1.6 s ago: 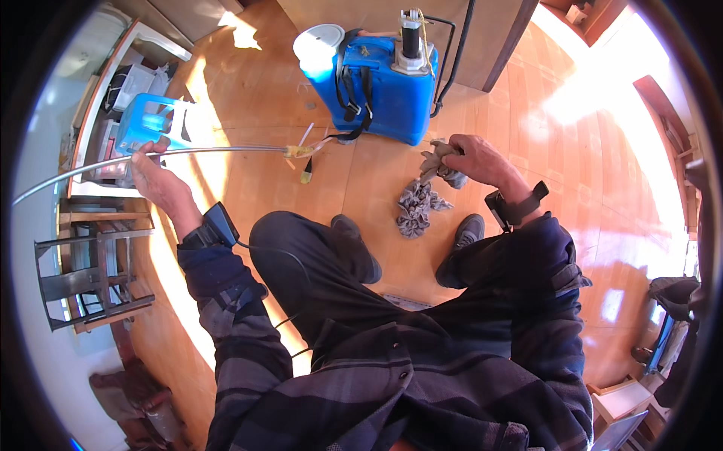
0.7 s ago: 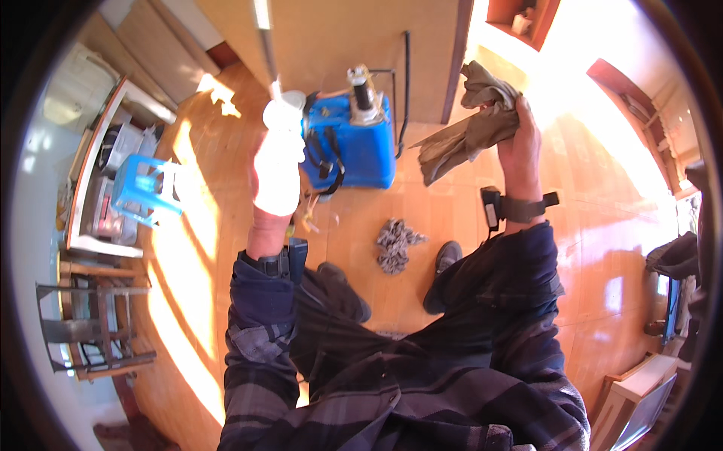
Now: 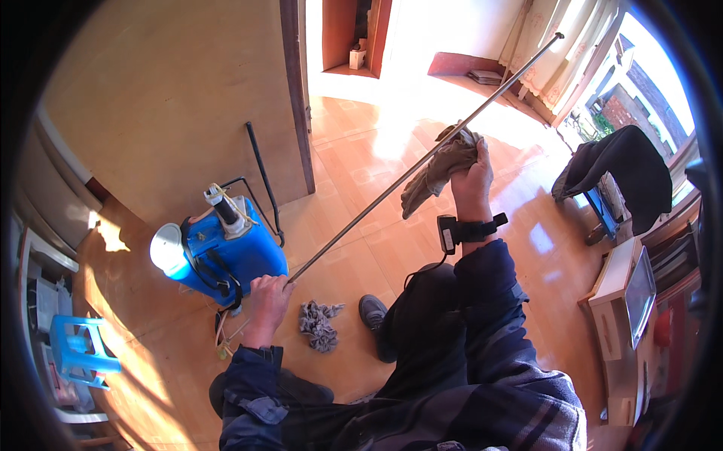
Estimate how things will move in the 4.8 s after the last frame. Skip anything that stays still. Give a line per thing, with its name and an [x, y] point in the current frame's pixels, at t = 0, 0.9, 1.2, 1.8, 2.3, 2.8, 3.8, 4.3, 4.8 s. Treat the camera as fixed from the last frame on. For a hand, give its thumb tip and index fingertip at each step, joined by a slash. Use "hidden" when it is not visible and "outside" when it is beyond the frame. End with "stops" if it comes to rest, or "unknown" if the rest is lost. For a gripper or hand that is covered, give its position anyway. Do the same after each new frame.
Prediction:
metal spray wand with yellow handle: [367, 210] [437, 243] [435, 259] [426, 262] [388, 217] [292, 246] [296, 242] [264, 225] [243, 242]
gray-brown wiping cloth: [441, 167] [578, 164] [579, 171] [575, 164] [477, 150] [299, 231] [338, 198] [256, 275] [257, 297]
left hand: [295, 286]/[287, 288] [307, 320]/[298, 320] [306, 324]/[298, 324] [304, 323]/[296, 324] [294, 303]/[287, 303] [276, 279]/[271, 281] [291, 265]/[286, 267] [250, 281]/[236, 268] [252, 285]/[241, 273]
right hand: [482, 141]/[465, 129] [618, 127]/[616, 132] [612, 139]/[606, 138] [623, 138]/[613, 140] [509, 106]/[491, 112] [290, 194]/[294, 204] [339, 168]/[323, 153] [248, 252]/[257, 236] [232, 251]/[246, 254]

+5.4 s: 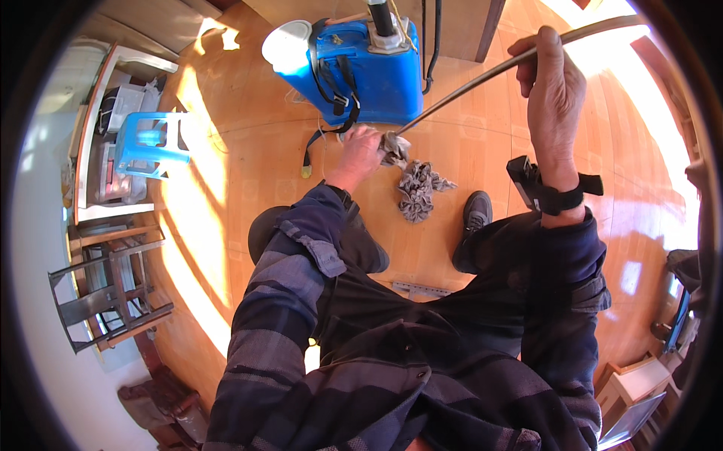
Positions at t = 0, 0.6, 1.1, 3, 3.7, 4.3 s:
metal spray wand with yellow handle: [486, 78] [495, 79] [486, 81] [486, 91] [556, 78] [593, 103]
gray-brown wiping cloth: [393, 150] [429, 142] [412, 171] stops
blue backpack sprayer tank: [359, 73] [359, 73] [359, 73] [379, 77] [314, 114] [319, 149]
left hand: [382, 152]/[382, 134] [398, 143]/[400, 124] [347, 62]/[350, 64] [331, 48]/[336, 43] [230, 68]/[252, 55] [271, 105]/[285, 106]
right hand: [548, 30]/[510, 50] [546, 38]/[520, 59] [522, 38]/[502, 66] [528, 49]/[517, 76] [622, 74]/[600, 76] [649, 77]/[634, 78]

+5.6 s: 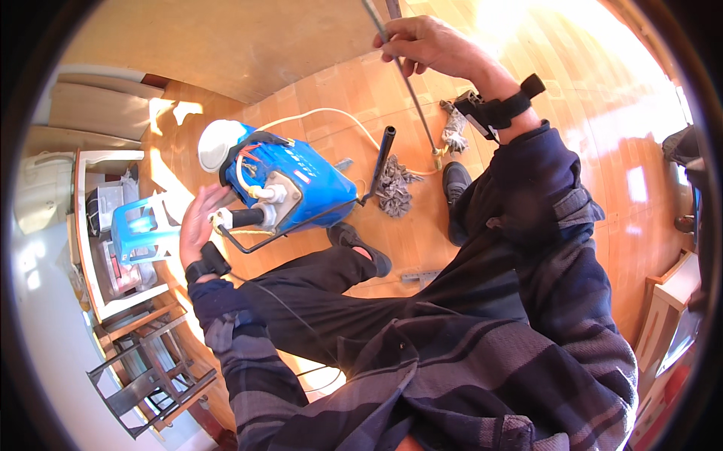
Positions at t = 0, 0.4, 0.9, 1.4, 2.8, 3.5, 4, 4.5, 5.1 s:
metal spray wand with yellow handle: [401, 68] [313, 115] [275, 119] [263, 114] [196, 123] [231, 110] [228, 121] [211, 135] [238, 119]
gray-brown wiping cloth: [456, 124] [456, 124] [456, 124] [445, 125] [403, 98] [363, 50] [398, 99] [438, 94] [340, 36]
left hand: [198, 186]/[216, 183] [282, 136]/[269, 111] [287, 114]/[287, 113] [248, 118]/[259, 105] [149, 138]/[180, 118] [177, 135]/[213, 115] [163, 145]/[202, 125] [154, 158]/[182, 145] [228, 105]/[261, 101]
right hand: [382, 45]/[383, 54] [327, 132]/[332, 120] [436, 143]/[424, 122] [447, 121]/[450, 118] [398, 58]/[391, 53] [363, 80]/[357, 47] [376, 81]/[384, 64] [425, 78]/[420, 63] [325, 99]/[299, 75]

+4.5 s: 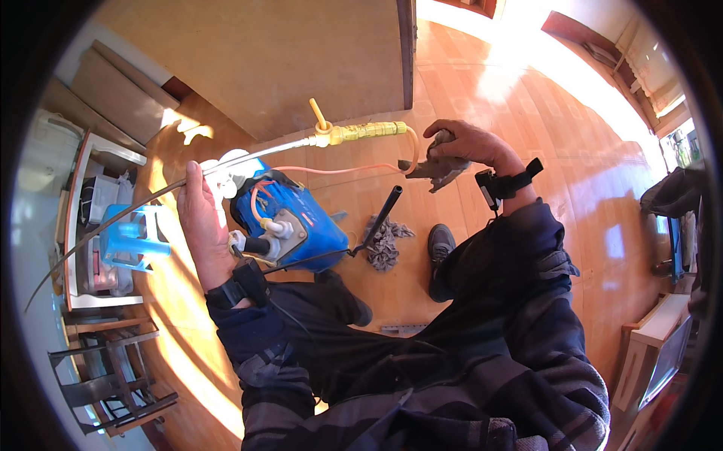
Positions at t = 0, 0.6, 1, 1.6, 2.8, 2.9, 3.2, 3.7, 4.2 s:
metal spray wand with yellow handle: [243, 159] [277, 152] [267, 157] [249, 153] [241, 170] [239, 174] [200, 181] [122, 246] [118, 321]
gray-brown wiping cloth: [441, 161] [385, 106] [375, 112] [366, 112] [388, 198] [405, 208] [382, 183] [384, 174] [365, 141]
orange sprayer hose: [345, 170] [345, 170] [345, 170] [345, 170] [345, 170] [345, 170] [330, 180] [327, 131] [293, 178]
left hand: [188, 163]/[213, 160] [272, 137]/[298, 142] [275, 141]/[300, 145] [246, 140]/[274, 141] [177, 181]/[199, 170] [170, 183]/[192, 172] [231, 162]/[255, 151] [124, 224]/[145, 194] [115, 307]/[118, 292]
right hand: [429, 146]/[427, 132] [350, 152]/[334, 127] [371, 143]/[353, 118] [388, 128]/[378, 101] [444, 159]/[399, 133] [435, 180]/[391, 147] [372, 169]/[361, 147] [374, 145]/[362, 129] [368, 144]/[361, 136]

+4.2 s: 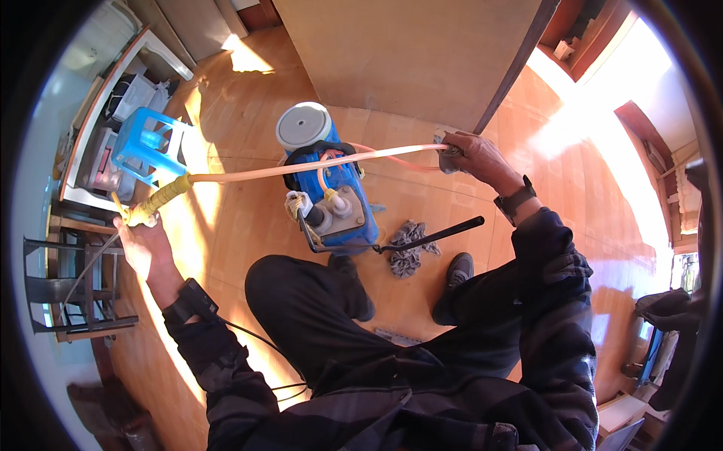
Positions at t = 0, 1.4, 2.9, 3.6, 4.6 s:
metal spray wand with yellow handle: [113, 238] [195, 294] stops
gray-brown wiping cloth: [450, 154] [409, 171] [356, 134] [370, 148] [369, 158]
orange sprayer hose: [361, 157] [317, 188] [261, 104] [331, 139] [333, 158]
left hand: [115, 221]/[123, 205] [180, 247]/[188, 257] [200, 144]/[216, 141] [286, 134]/[300, 143] [302, 130]/[305, 153]
right hand: [451, 159]/[447, 148] [421, 156]/[411, 135] [347, 119]/[352, 127] [363, 143]/[369, 142] [371, 156]/[367, 150]

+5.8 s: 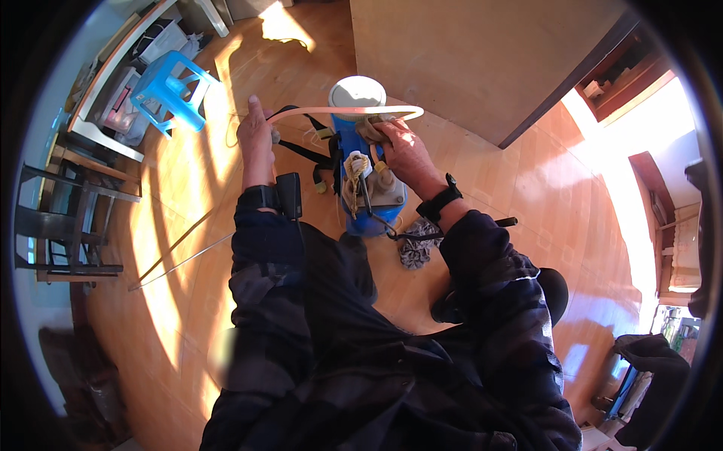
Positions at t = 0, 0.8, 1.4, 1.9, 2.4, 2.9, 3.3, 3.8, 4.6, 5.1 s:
gray-brown wiping cloth: [375, 129] [392, 147] [479, 260] [467, 233] [507, 152] [487, 205] [472, 201] [489, 200] [464, 203] [424, 146]
blue backpack sprayer tank: [368, 173] [368, 173] [368, 173] [372, 176] [401, 163] [409, 165] [410, 166] [414, 170] [429, 185] [429, 185]
orange sprayer hose: [345, 110] [363, 129] [393, 176] [397, 178] [419, 146] [414, 121] [408, 132] [426, 109] [406, 88] [377, 81]
left hand: [251, 95]/[271, 115] [294, 93]/[305, 120] [345, 119]/[338, 146] [364, 128]/[362, 145] [417, 118]/[414, 143] [390, 114]/[387, 106] [383, 129]/[368, 125] [382, 111]/[376, 105] [352, 95]/[340, 107] [334, 100]/[324, 121]
right hand: [381, 136]/[375, 123] [400, 158]/[390, 148] [483, 252]/[490, 258] [478, 207]/[475, 213] [514, 126]/[514, 136] [490, 188]/[490, 174] [479, 172]/[481, 172] [499, 171]/[499, 178] [518, 155]/[510, 157] [477, 157]/[472, 147]

